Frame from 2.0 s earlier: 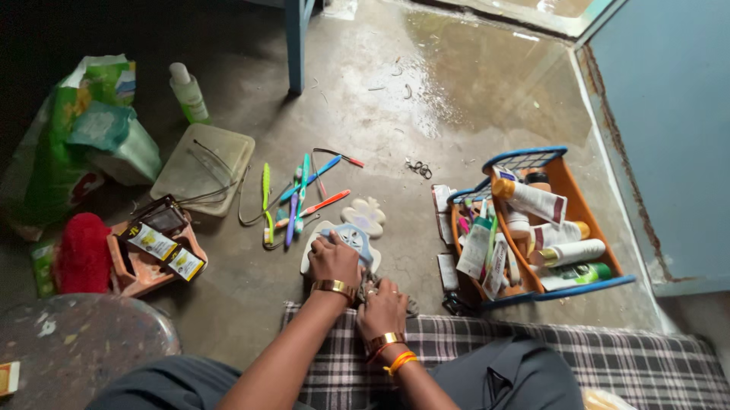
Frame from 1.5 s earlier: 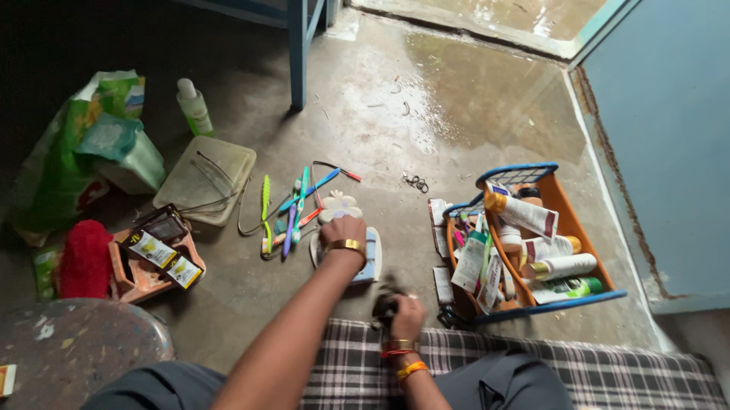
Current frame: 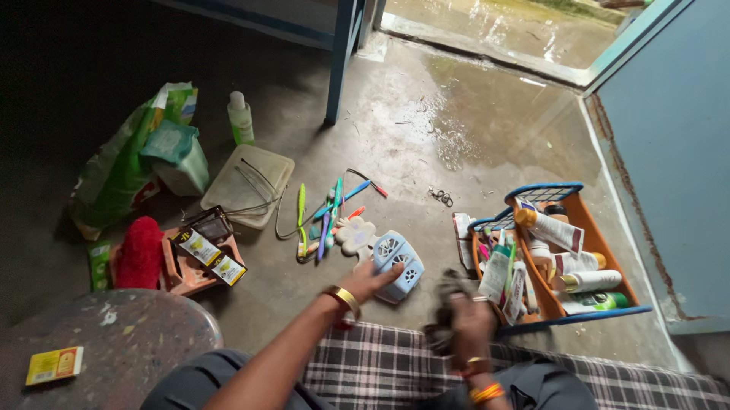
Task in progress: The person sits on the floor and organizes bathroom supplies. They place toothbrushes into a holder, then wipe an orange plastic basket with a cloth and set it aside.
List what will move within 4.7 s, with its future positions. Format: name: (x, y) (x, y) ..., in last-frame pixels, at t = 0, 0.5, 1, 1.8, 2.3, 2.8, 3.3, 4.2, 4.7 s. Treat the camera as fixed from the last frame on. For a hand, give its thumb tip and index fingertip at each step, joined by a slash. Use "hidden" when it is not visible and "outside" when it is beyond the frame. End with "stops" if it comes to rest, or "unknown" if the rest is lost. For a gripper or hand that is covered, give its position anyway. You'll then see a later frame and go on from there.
light blue toothbrush holder: (388, 262) (394, 268) (394, 268) (394, 268) (394, 268) (394, 268) (394, 268) (372, 256) (378, 243)
dark grey cloth: (448, 310) (392, 336) (386, 334) (399, 317) (401, 356) (377, 352) (373, 363) (373, 343) (373, 343)
round speckled stool: (103, 347) (103, 347) (103, 347) (103, 347) (103, 347) (103, 347) outside (166, 364) (166, 364)
left hand: (407, 278)/(388, 256) (372, 309)/(347, 293) outside/(428, 402) (460, 405)/(448, 394) (365, 348)/(355, 340) (158, 260)/(129, 271) (183, 300)/(122, 322) (300, 258)/(303, 246) (306, 232)/(301, 210)
right hand: (457, 298)/(451, 296) (376, 367)/(394, 323) (388, 350)/(390, 321) (403, 320)/(405, 305) (391, 339)/(395, 336) (372, 335)/(381, 316) (371, 332)/(378, 325) (381, 281)/(388, 269) (344, 228)/(339, 216)

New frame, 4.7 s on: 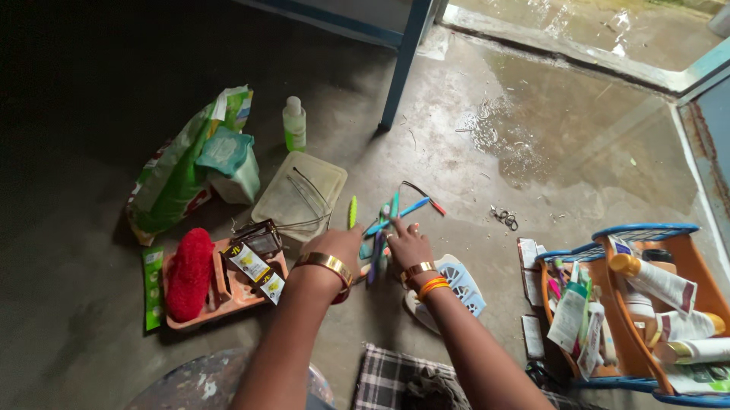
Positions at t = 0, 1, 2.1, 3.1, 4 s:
bunch of colourful toothbrushes: (379, 231) (414, 262) (334, 228) (326, 226) (367, 220)
left hand: (362, 266)/(357, 238) (415, 221)/(419, 226) (309, 183)/(326, 184) (303, 180)/(316, 181) (384, 215)/(384, 212)
right hand: (391, 248)/(387, 234) (422, 285)/(407, 281) (397, 275)/(400, 286) (379, 239)/(374, 234) (385, 249)/(392, 247)

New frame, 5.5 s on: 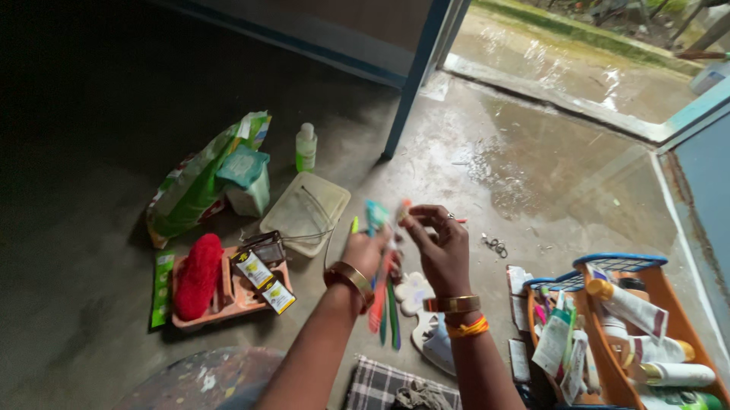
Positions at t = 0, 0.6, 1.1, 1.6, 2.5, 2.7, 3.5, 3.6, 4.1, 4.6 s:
light blue toothbrush holder: (431, 330) (431, 330) (431, 330) (431, 330) (437, 327) (438, 320) (413, 320) stops
bunch of colourful toothbrushes: (384, 271) (320, 236) (369, 259) (404, 288) (370, 249) (371, 251) (419, 261) (417, 261) (418, 273) (413, 298)
left hand: (390, 219)/(399, 234) (298, 184)/(304, 205) (385, 223)/(391, 228) (414, 246)/(424, 251) (377, 209)/(378, 234) (377, 209)/(380, 235) (449, 263)/(430, 272) (447, 267)/(426, 265) (450, 276)/(440, 262) (428, 267)/(428, 262)
right hand: (409, 219)/(410, 213) (347, 286)/(359, 275) (444, 276)/(452, 279) (433, 278)/(425, 259) (437, 305)/(463, 304) (452, 306)/(464, 307) (421, 315)/(424, 311) stops

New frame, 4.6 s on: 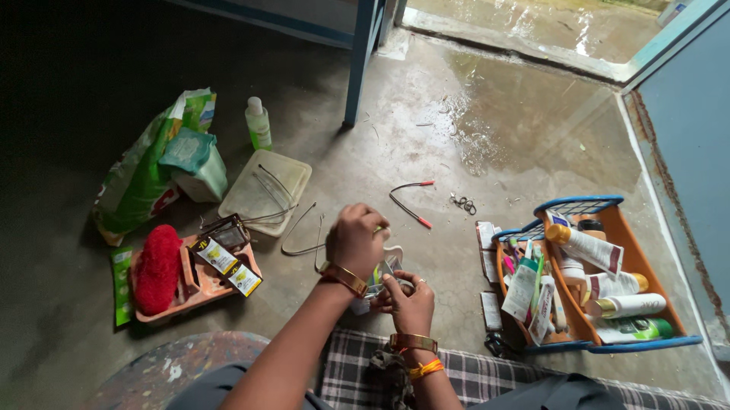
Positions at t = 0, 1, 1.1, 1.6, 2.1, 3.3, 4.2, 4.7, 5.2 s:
light blue toothbrush holder: (379, 285) (377, 285) (373, 284) (369, 282) (372, 285) (358, 289) (357, 283) (373, 274) (375, 265)
bunch of colourful toothbrushes: (378, 264) (384, 239) (387, 246) (379, 249) (379, 249) (375, 253) (368, 252) stops
left hand: (387, 231)/(387, 226) (388, 263)/(383, 252) (369, 250)/(366, 244) (355, 235)/(350, 230) (355, 238)/(355, 239) (354, 228)/(358, 227) (362, 231)/(358, 228) (356, 223)/(358, 224) (359, 222)/(360, 222)
right hand: (388, 276)/(393, 273) (388, 272)/(392, 270) (386, 272)/(391, 271) (387, 272)/(392, 270) (389, 275)/(392, 271) (369, 263)/(383, 269) (384, 262)/(385, 249) (427, 232)/(428, 225) (417, 214)/(417, 211)

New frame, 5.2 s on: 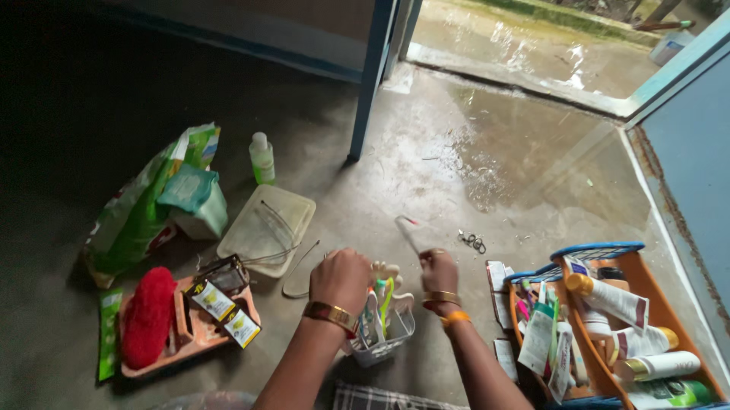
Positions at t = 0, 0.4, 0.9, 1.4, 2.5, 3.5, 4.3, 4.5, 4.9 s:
light blue toothbrush holder: (382, 328) (380, 338) (378, 344) (392, 343) (383, 341) (383, 343) (403, 350) (394, 346) (392, 347)
red-tipped tongue cleaner: (408, 233) (442, 295) (423, 329) stops
steel tongue cleaner: (295, 276) (295, 276) (295, 276) (301, 280) (495, 314) (430, 323) hidden hidden hidden
steel tongue cleaner: (322, 276) (322, 276) (322, 276) (322, 276) hidden hidden (334, 307) (290, 370) (355, 351)
left hand: (364, 274)/(365, 274) (366, 282)/(368, 280) (381, 295)/(371, 286) (404, 302)/(393, 287) (376, 289)/(378, 285) (377, 287)/(381, 284) (407, 294)/(401, 293) (408, 301)/(402, 289) (385, 292)/(387, 287)
right hand: (422, 256)/(422, 253) (484, 337)/(476, 331) (469, 347)/(465, 332) (310, 321)/(305, 292) (503, 334)/(504, 321) (448, 338)/(456, 318) (303, 324)/(304, 320) (308, 379)/(304, 369) (512, 395)/(499, 376)

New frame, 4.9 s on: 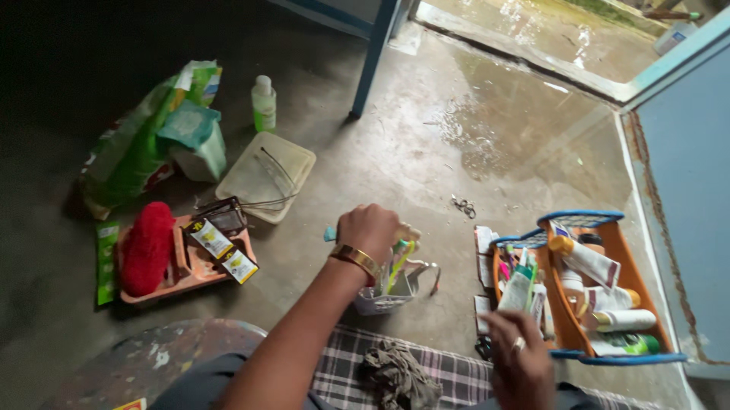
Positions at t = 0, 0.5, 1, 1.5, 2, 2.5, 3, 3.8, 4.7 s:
light blue toothbrush holder: (388, 287) (390, 287) (395, 287) (404, 282) (397, 277) (397, 276) (377, 264) (377, 259) (380, 253)
steel tongue cleaner: (357, 285) (430, 270) hidden hidden hidden hidden hidden hidden hidden
bunch of thin metal tongue cleaners: (273, 182) (273, 182) (273, 182) (273, 182) (268, 189) (292, 304) (448, 320) (432, 311) (409, 303)
left hand: (386, 237)/(387, 232) (389, 233)/(390, 231) (393, 235)/(394, 232) (398, 233)/(399, 229) (403, 235)/(399, 231) (395, 228)/(397, 221) (353, 203)/(352, 209) (345, 201)/(348, 204) (353, 205)/(352, 201)
right hand: (493, 335)/(484, 318) (447, 287)/(430, 276) (437, 279)/(433, 260) (338, 295)/(340, 271) (282, 221)/(280, 209) (319, 343)/(312, 326) (450, 342)/(444, 333) (444, 347)/(448, 340) (414, 312)/(406, 301)

